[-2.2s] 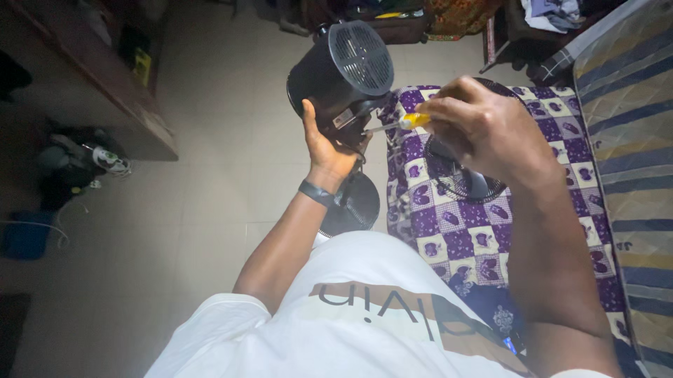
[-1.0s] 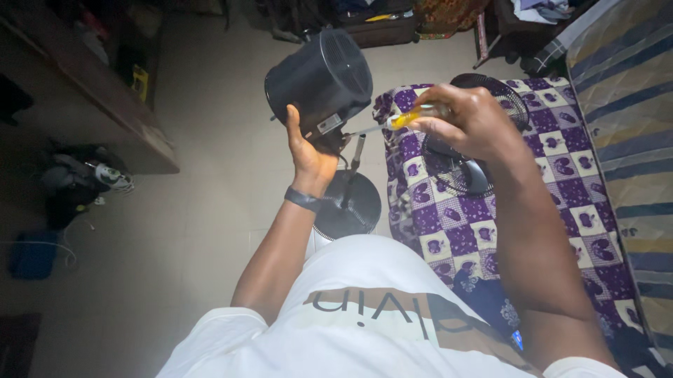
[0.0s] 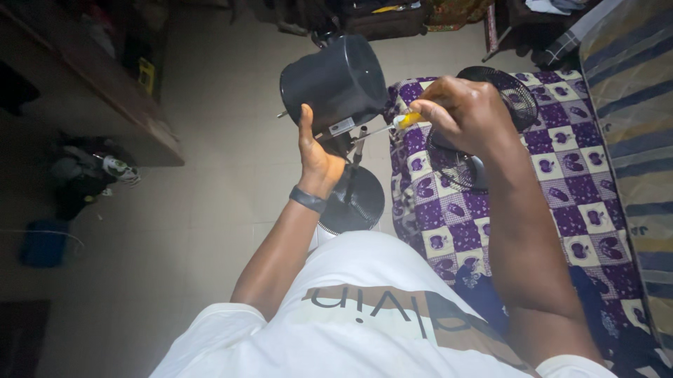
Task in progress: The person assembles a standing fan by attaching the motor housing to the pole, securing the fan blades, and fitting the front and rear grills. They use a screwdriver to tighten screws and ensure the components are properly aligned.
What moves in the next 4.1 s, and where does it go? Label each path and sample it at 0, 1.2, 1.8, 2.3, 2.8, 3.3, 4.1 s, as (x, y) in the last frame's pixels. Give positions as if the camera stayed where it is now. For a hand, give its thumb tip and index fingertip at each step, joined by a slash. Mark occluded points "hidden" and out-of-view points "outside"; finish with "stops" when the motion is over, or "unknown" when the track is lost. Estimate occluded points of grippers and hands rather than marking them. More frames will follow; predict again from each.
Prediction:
black fan motor housing with cord: (332, 86) (307, 88) (296, 101) (287, 113) (290, 111) (276, 102) (337, 89)
yellow-handled screwdriver: (402, 122) (385, 126) (368, 129) (363, 136) (363, 141) (369, 125) (414, 140)
left hand: (302, 108)/(323, 99) (279, 107)/(301, 101) (273, 123)/(285, 113) (261, 133)/(281, 124) (264, 128)/(279, 117) (237, 125)/(287, 119) (289, 100)/(344, 101)
right hand: (417, 107)/(425, 98) (406, 126)/(404, 108) (387, 123)/(387, 113) (381, 123)/(383, 111) (380, 143)/(380, 126) (394, 127)/(396, 103) (449, 135)/(450, 130)

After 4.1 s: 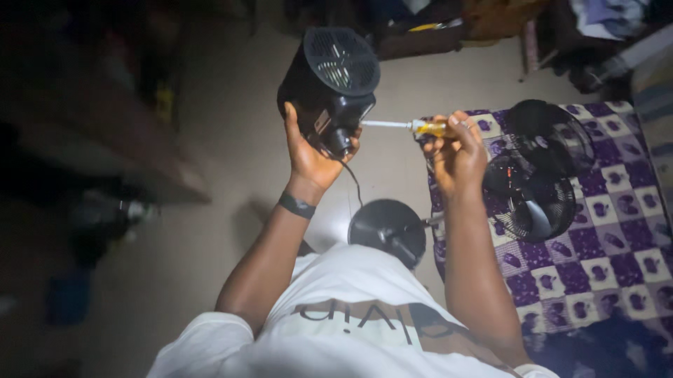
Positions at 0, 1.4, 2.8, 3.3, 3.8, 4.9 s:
black fan motor housing with cord: (329, 86) outside (588, 33) (646, 66) (656, 137) (563, 231)
yellow-handled screwdriver: (419, 127) (446, 173) hidden hidden outside hidden
left hand: (282, 103)/(339, 97) outside (552, 2)/(549, 51) (597, 34)/(606, 70) (602, 133)/(598, 152) (546, 225)/(546, 221)
right hand: (455, 119)/(457, 114) (435, 164)/(436, 168) unknown

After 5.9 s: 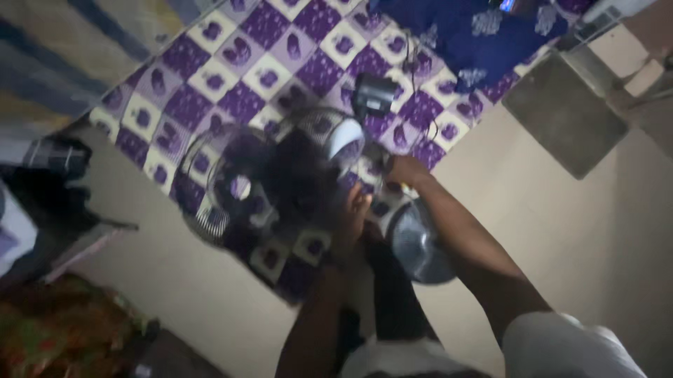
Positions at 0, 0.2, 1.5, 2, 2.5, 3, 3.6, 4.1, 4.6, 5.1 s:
yellow-handled screwdriver: hidden (418, 236) outside outside outside outside outside outside (639, 78) (567, 137)
left hand: (369, 195)/(364, 183) (368, 216)/(361, 195) (601, 337)/(576, 300) (662, 326)/(633, 297) (665, 303)/(624, 272) outside/(667, 291) outside (666, 163)/(630, 151) (595, 128)/(567, 119) (576, 135)/(549, 132)
right hand: (380, 166)/(385, 161) (399, 164)/(403, 153) outside outside outside outside outside (616, 153)/(604, 152) (543, 115)/(539, 110) (537, 115)/(530, 108)

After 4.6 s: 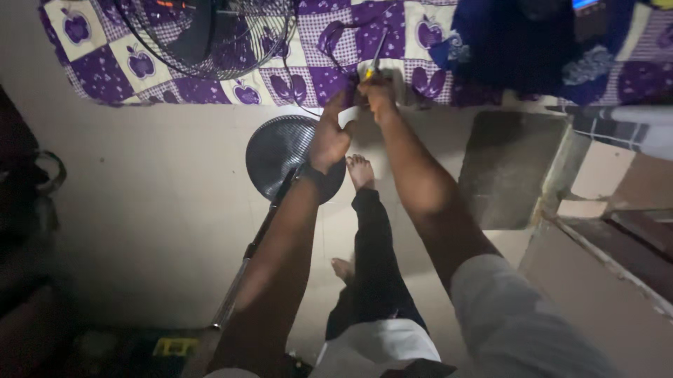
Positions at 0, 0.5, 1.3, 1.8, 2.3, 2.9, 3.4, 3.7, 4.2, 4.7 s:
yellow-handled screwdriver: (372, 71) (225, 55) (225, 55) (225, 55) (225, 55) (225, 55) (225, 55) hidden hidden hidden
fan stand with pole and round black base: (287, 178) (287, 178) (253, 173) (236, 170) (107, 227) outside outside outside outside outside
left hand: (352, 122)/(340, 90) (331, 113)/(314, 87) (134, 159)/(131, 140) (69, 286)/(72, 264) (94, 305)/(26, 293) outside outside outside outside outside
right hand: (354, 81)/(358, 74) (355, 78)/(361, 68) (193, 182)/(182, 172) (135, 182)/(159, 180) outside unknown

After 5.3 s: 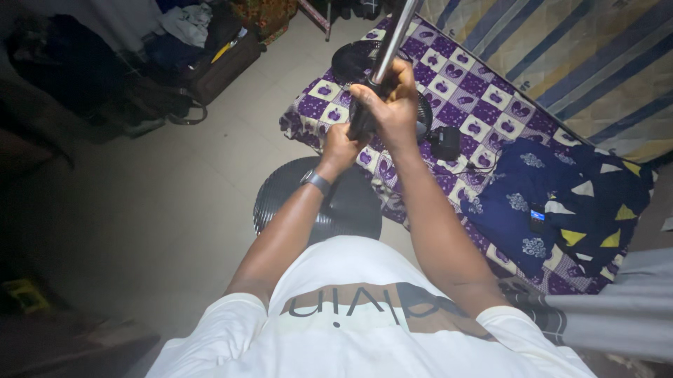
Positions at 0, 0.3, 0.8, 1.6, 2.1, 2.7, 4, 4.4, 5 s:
fan stand with pole and round black base: (342, 158) (345, 156) (348, 152) (360, 150) (347, 157) (346, 156) (342, 154) (346, 163) (346, 165)
left hand: (371, 135)/(367, 136) (370, 133)/(365, 135) (375, 133)/(370, 132) (386, 139)/(376, 143) (367, 147)/(365, 144) (366, 144)/(361, 146) (369, 139)/(361, 144) (372, 147)/(368, 149) (371, 150)/(359, 160)
right hand: (357, 90)/(378, 65) (361, 99)/(376, 60) (385, 37)/(379, 24) outside (440, 1)/(424, 22) (413, 19)/(399, 40) (389, 25)/(392, 26) unknown

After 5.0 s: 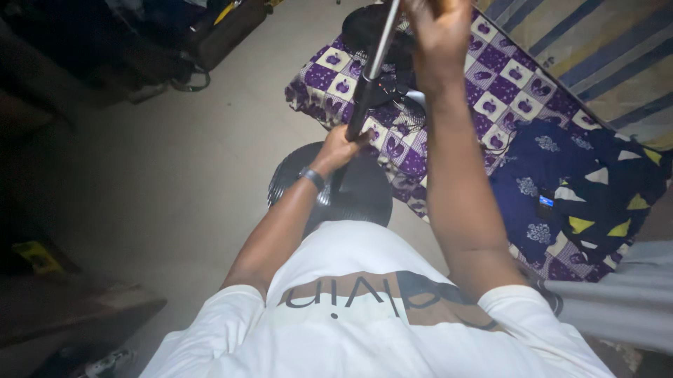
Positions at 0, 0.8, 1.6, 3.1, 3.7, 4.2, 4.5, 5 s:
fan stand with pole and round black base: (347, 149) (344, 139) (335, 135) (338, 131) (338, 131) (338, 133) (340, 132) (344, 138)
left hand: (374, 133)/(361, 143) (369, 125)/(360, 133) (356, 117)/(350, 125) (360, 117)/(350, 125) (361, 115)/(349, 126) (362, 120)/(348, 133) (362, 121)/(351, 132) (366, 131)/(353, 139)

